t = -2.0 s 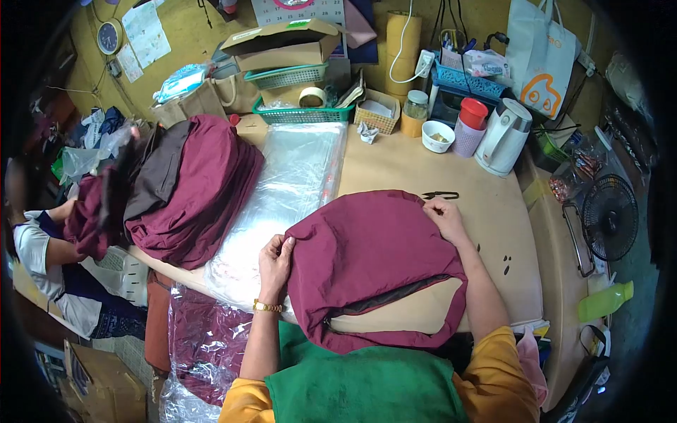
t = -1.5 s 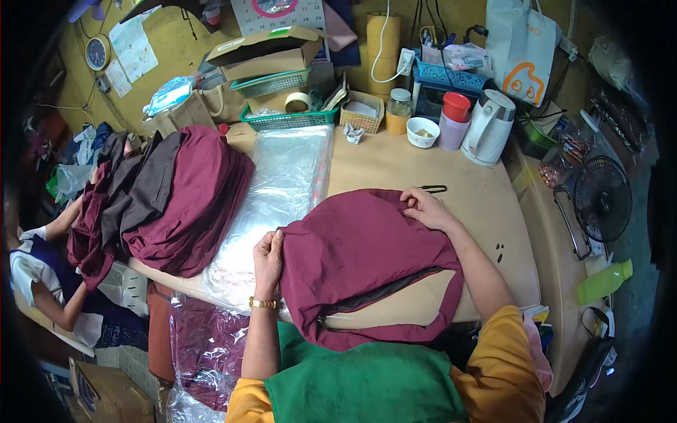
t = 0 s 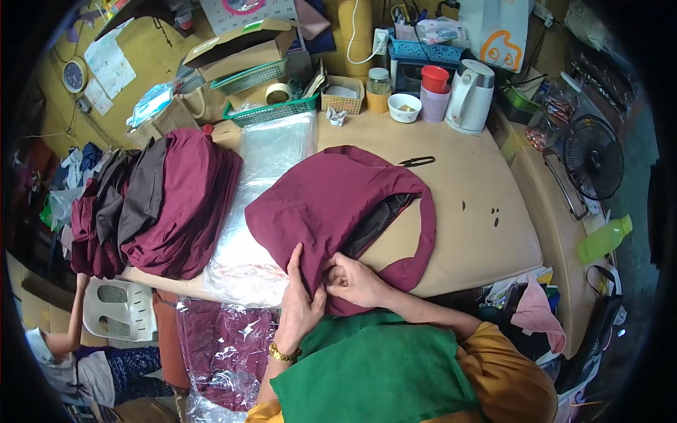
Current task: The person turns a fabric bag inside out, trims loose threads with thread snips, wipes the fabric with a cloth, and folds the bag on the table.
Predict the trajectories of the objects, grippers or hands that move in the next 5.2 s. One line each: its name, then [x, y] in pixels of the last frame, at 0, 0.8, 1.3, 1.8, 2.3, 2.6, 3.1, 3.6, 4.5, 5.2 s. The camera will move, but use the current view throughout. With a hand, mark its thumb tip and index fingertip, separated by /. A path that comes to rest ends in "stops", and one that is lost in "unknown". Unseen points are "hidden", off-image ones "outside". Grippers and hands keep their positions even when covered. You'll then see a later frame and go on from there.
maroon fabric shoulder bag: [330, 209] [317, 218] [331, 227] [332, 229] [334, 207] [326, 206] [325, 207] [326, 210] [314, 217] [329, 217]
black thread snips: [418, 162] [418, 162] [418, 162] [418, 162] [418, 162] [418, 162] [418, 162] [410, 163] [369, 239] [408, 225]
left hand: [320, 291]/[299, 247] [305, 299]/[282, 254] [269, 296]/[237, 255] [263, 217]/[268, 221] [265, 206]/[262, 194] [386, 258]/[390, 247] [368, 231]/[369, 230] [362, 238]/[363, 246] [350, 232]/[355, 239] [290, 288]/[284, 283]
right hand: [326, 285]/[327, 274] [399, 192]/[401, 193] [442, 209]/[447, 207] [366, 183]/[365, 180] [404, 142]/[405, 137] [394, 232]/[395, 226] [388, 233]/[392, 232] [413, 166]/[414, 160] [372, 248]/[369, 234] [408, 228]/[409, 225]

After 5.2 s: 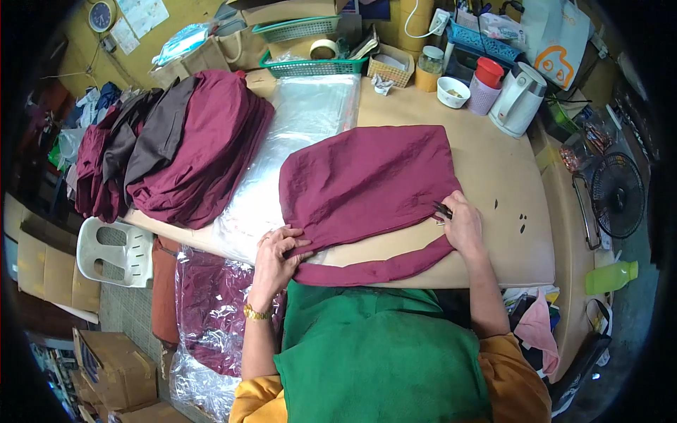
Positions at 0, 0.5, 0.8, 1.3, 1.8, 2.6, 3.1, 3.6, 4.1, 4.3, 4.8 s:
maroon fabric shoulder bag: [368, 185] [373, 194] [378, 198] [386, 194] [395, 190] [401, 196] [402, 196] [401, 193] [404, 190] [403, 193] [397, 198]
black thread snips: [443, 210] [460, 217] [417, 246] [383, 234] [371, 249] [361, 252] [393, 243] [398, 228] [401, 228] [400, 232] [474, 139]
left hand: [310, 254]/[305, 247] [309, 238]/[296, 254] [309, 237]/[306, 257] [322, 236]/[329, 257] [360, 253]/[359, 244] [338, 235]/[340, 240] [358, 259]/[358, 256] [291, 232]/[296, 253] [347, 232]/[345, 239] [320, 234]/[311, 233] [322, 156]/[321, 156]
right hand: [443, 214]/[445, 210] [457, 218]/[460, 213] [399, 252]/[398, 241] [363, 239]/[365, 238] [364, 245]/[366, 239] [362, 257]/[370, 250] [387, 242]/[391, 238] [386, 231]/[395, 234] [387, 230]/[395, 233] [387, 234]/[392, 237] [458, 144]/[463, 142]

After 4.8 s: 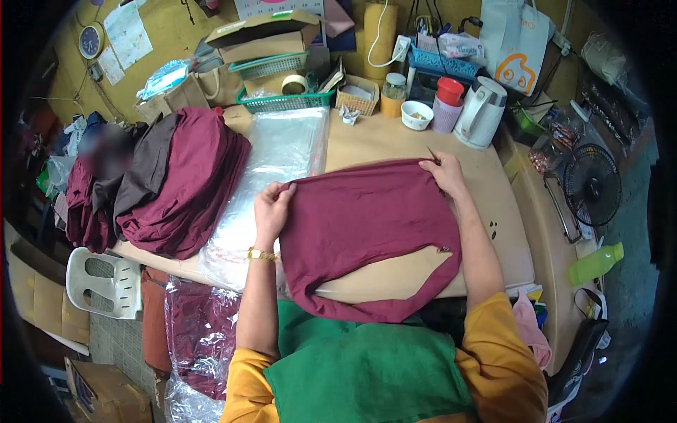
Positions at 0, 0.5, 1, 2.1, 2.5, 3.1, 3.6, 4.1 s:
maroon fabric shoulder bag: [365, 220] [350, 89] [345, 223] [343, 233] [343, 223] [340, 228] [345, 242] [345, 238]
black thread snips: [435, 158] [508, 117] [436, 198] stops
left hand: [294, 187]/[293, 187] [197, 141]/[224, 129] [291, 269]/[280, 235] [248, 231]/[246, 236] [277, 269]/[244, 242] [249, 238]/[249, 253] [244, 236]/[245, 258] [280, 284]/[282, 290]
right hand: [420, 165]/[426, 162] [486, 117]/[484, 116] [432, 192]/[432, 183] [435, 194]/[434, 195] [423, 236]/[433, 219] [423, 237]/[436, 227] [424, 210]/[419, 208] [289, 270]/[296, 235]

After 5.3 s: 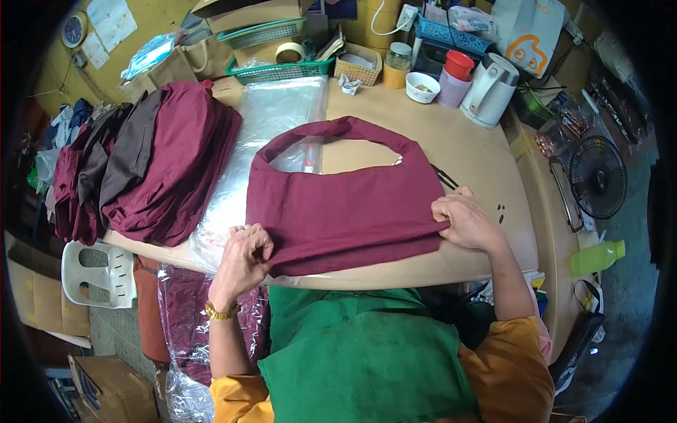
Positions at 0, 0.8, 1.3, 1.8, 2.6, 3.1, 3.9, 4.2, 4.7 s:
maroon fabric shoulder bag: [347, 217] [355, 210] [351, 209] [354, 230] [360, 231] [361, 238] [361, 237] [368, 248] [373, 258]
black thread snips: [446, 179] [446, 179] [446, 179] [423, 150] stops
left hand: [267, 261]/[260, 254] [275, 280]/[272, 243] [317, 236]/[297, 201] [332, 262]/[310, 220] [256, 172]/[252, 168] [256, 181]/[253, 177] [261, 159]/[281, 157] [291, 180]/[316, 161] [306, 222]/[331, 237]
right hand: [447, 229]/[448, 222] [472, 211]/[473, 203] [385, 229]/[393, 192] [430, 168]/[427, 153] [425, 162]/[427, 155] [435, 178]/[438, 174] [393, 179]/[394, 180] [355, 179]/[366, 173] [315, 187]/[329, 183]

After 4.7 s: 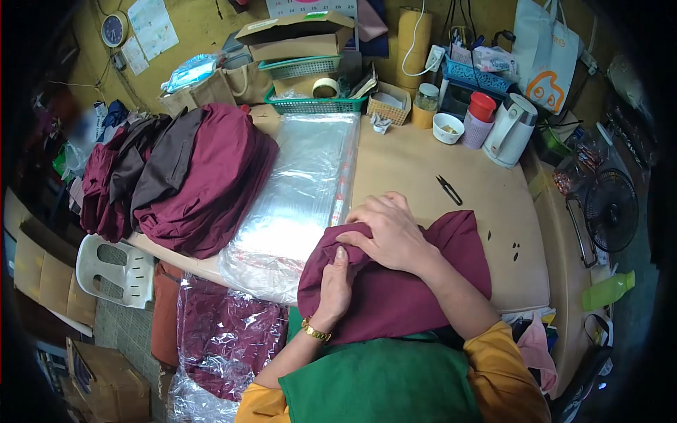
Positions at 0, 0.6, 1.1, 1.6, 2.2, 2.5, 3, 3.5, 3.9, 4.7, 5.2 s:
maroon fabric shoulder bag: [394, 288] [392, 292] [379, 289] [378, 288] [387, 288] [381, 288] [382, 293] [375, 294] [377, 303] [378, 293] [381, 288]
left hand: [335, 251]/[357, 267] [339, 261]/[349, 284] [291, 249]/[319, 238] [369, 240]/[386, 244] [318, 225]/[349, 228] [365, 220]/[398, 244] [371, 252]/[378, 266] [354, 247]/[362, 275] [382, 256]/[389, 282] [358, 250]/[367, 280] [364, 236]/[372, 267]
right hand: [349, 221]/[360, 217] [349, 230]/[363, 238] [372, 240]/[373, 233] [369, 226]/[379, 230] [434, 221]/[437, 232] [425, 227]/[430, 230] [433, 224]/[435, 226] [403, 233]/[408, 234] [406, 231]/[414, 236] [395, 224]/[405, 229] [401, 222]/[408, 226]

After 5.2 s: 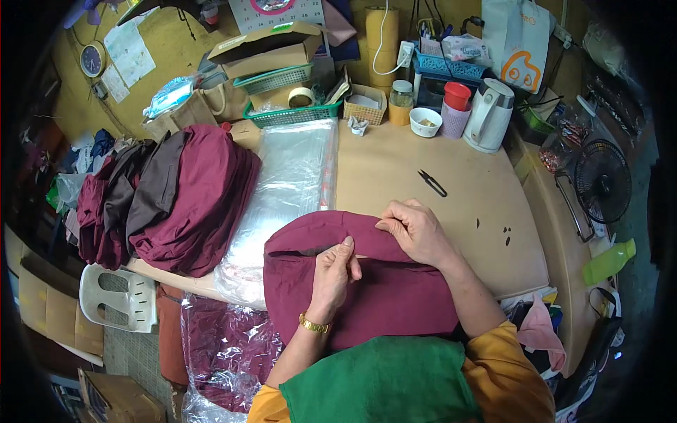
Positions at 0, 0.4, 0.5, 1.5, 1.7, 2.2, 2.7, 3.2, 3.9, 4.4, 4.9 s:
maroon fabric shoulder bag: [368, 288] [369, 287] [370, 285] [386, 255] [390, 242] [389, 244] [380, 252] [382, 251] [388, 242] [374, 242] [381, 236]
black thread snips: [433, 184] [433, 184] [433, 184] [433, 179] [430, 165] stops
left hand: [346, 238]/[357, 268] [335, 244]/[353, 261] [320, 232]/[338, 234] [414, 284]/[418, 247] [412, 270]/[414, 229] [298, 273]/[301, 264] [302, 251]/[307, 260] [298, 251]/[303, 255] [330, 281]/[305, 262] [291, 252]/[294, 254] [330, 280]/[331, 273]
right hand: [379, 222]/[388, 224] [382, 226]/[389, 226] [392, 228]/[394, 226] [453, 193]/[455, 179] [443, 182]/[446, 168] [461, 248]/[474, 245] [450, 249]/[455, 233] [448, 253]/[446, 236] [330, 232]/[340, 233] [419, 260]/[424, 244] [444, 255]/[451, 247]

